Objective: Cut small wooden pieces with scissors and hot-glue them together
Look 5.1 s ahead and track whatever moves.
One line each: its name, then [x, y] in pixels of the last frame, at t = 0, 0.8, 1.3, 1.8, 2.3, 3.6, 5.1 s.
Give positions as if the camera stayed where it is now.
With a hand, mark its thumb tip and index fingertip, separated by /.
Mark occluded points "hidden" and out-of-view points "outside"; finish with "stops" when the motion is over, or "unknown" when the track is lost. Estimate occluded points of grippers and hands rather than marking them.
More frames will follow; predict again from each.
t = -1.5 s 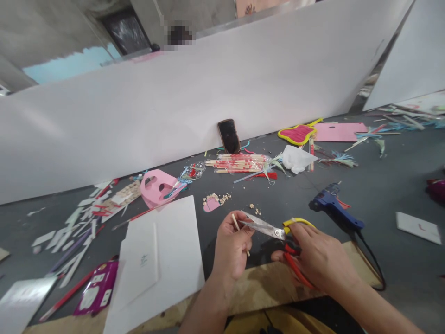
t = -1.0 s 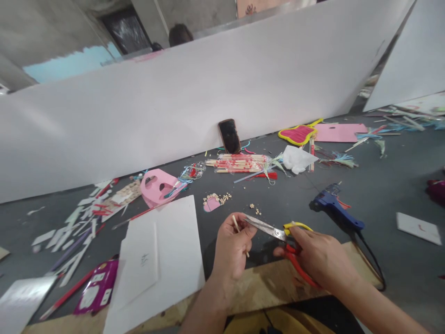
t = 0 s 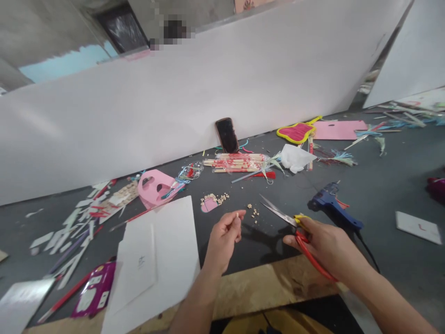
scissors with red and yellow handles: [297, 225] [290, 232] [271, 244] [271, 247] [273, 248] [271, 247] [272, 244]
thin wooden stick: [243, 221] [239, 236] [232, 239] [235, 241] [235, 241] [238, 244] [236, 237]
left hand: [239, 215]/[244, 213] [242, 230]/[247, 228] [240, 231]/[245, 237] [245, 235]/[249, 240] [247, 235]/[249, 241] [251, 238]/[255, 241] [249, 231]/[252, 234]
right hand: [290, 234]/[307, 237] [286, 250]/[295, 239] [272, 263]/[279, 251] [271, 264]/[278, 255] [274, 267]/[280, 258] [264, 258]/[273, 251] [265, 249]/[275, 252]

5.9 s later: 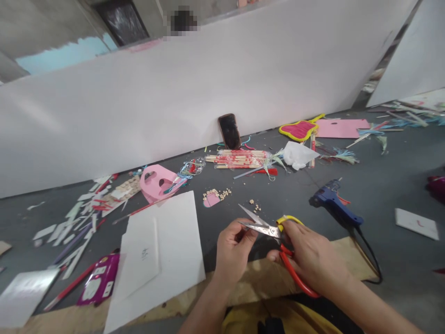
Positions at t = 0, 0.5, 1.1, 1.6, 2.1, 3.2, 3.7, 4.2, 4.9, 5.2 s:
scissors with red and yellow handles: [278, 235] [280, 237] [289, 232] [284, 240] [283, 240] [282, 237] [279, 244] stops
left hand: [256, 226]/[257, 228] [257, 228]/[259, 232] [259, 229]/[262, 232] [257, 230]/[259, 234] [257, 231]/[259, 231] [254, 227]/[255, 230] [255, 230]/[256, 234] [253, 230]/[256, 234] [258, 233]/[261, 238] [255, 231]/[258, 235]
right hand: [274, 245]/[281, 235] [275, 247]/[283, 239] [279, 243]/[286, 234] [282, 252]/[288, 241] [281, 252]/[290, 247] [278, 250]/[286, 240] [277, 256]/[283, 249] [270, 248]/[281, 250] [272, 252]/[280, 249] [273, 247]/[281, 249]

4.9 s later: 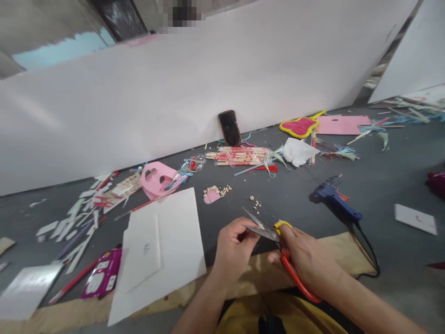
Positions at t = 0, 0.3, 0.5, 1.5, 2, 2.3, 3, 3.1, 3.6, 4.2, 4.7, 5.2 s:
left hand: [258, 228]/[261, 233] [255, 226]/[258, 230] [257, 224]/[259, 226] [254, 225]/[257, 226] [256, 229]/[260, 234] [254, 225]/[258, 230] [256, 235]/[261, 242] [257, 238]/[264, 243] [254, 224]/[256, 228] [252, 231]/[256, 239] [253, 224]/[255, 226] [254, 228]/[257, 239]

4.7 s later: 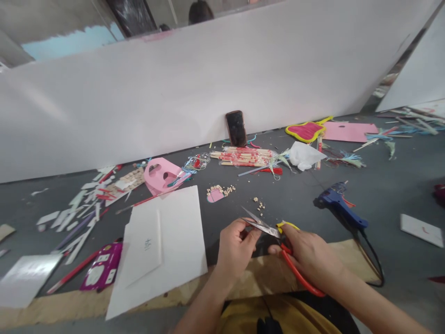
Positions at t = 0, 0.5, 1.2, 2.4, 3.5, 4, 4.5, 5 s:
scissors with red and yellow handles: [280, 237] [281, 237] [286, 230] [283, 186] [279, 188] stops
left hand: [258, 225]/[260, 228] [260, 229]/[263, 241] [253, 224]/[252, 227] [251, 175]/[251, 177] [248, 193]/[248, 193] [234, 188]/[236, 187] [218, 188]/[218, 184] [217, 193]/[215, 186]
right hand: [272, 242]/[284, 242] [274, 247]/[281, 240] [280, 236]/[291, 237] [286, 198]/[297, 202] [248, 183]/[247, 177] [249, 183]/[249, 178] unknown

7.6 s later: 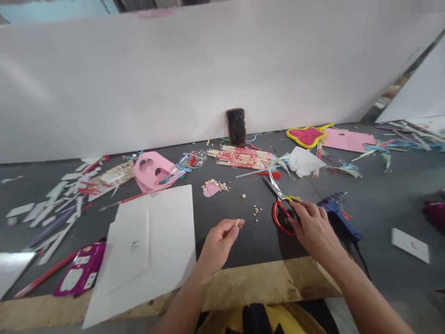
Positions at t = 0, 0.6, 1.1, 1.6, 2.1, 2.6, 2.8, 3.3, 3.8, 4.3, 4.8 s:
scissors with red and yellow handles: [283, 199] [302, 194] [276, 231] [267, 235] [268, 241] [270, 242] [272, 242] [274, 245] [273, 239] stops
small wooden piece: [238, 223] [240, 224] [244, 218] [243, 224] [242, 225] [244, 225] [246, 228] [246, 228] [246, 227] [245, 224] [246, 229]
left hand: [240, 224]/[244, 224] [240, 225]/[242, 225] [243, 219]/[245, 222] [248, 223]/[249, 227] [249, 225]/[251, 232] [250, 225]/[252, 228] [253, 228]/[256, 234] [254, 227]/[256, 234] [254, 228]/[256, 232] [251, 223]/[254, 229] [254, 229]/[259, 233]
right hand: [292, 214]/[288, 205] [306, 211]/[306, 196] [275, 255]/[273, 222] [270, 258]/[263, 226] [267, 258]/[260, 230] [270, 256]/[263, 232] [270, 261]/[264, 231] [269, 257]/[265, 232] [269, 257]/[266, 227] [266, 252]/[265, 230] [266, 258]/[264, 227]

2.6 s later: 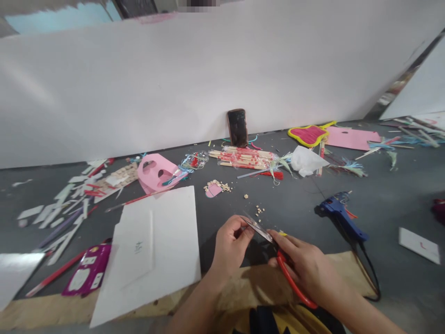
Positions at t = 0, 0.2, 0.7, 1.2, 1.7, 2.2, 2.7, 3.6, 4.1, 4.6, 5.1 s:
left hand: [253, 225]/[255, 229] [256, 228]/[259, 234] [257, 228]/[259, 234] [257, 228]/[259, 232] [254, 224]/[257, 229] [257, 229]/[262, 234] [255, 226]/[258, 230] [253, 226]/[257, 231] [255, 225]/[258, 230] [256, 228]/[262, 234] [252, 224]/[255, 227]
right hand: [273, 256]/[266, 232] [273, 261]/[267, 231] [273, 257]/[268, 233] [273, 258]/[269, 227] [269, 252]/[268, 230] [269, 259]/[267, 228] [266, 249]/[265, 232] [263, 249]/[266, 239] [266, 247]/[264, 234] [263, 255]/[265, 229] [262, 251]/[265, 234]

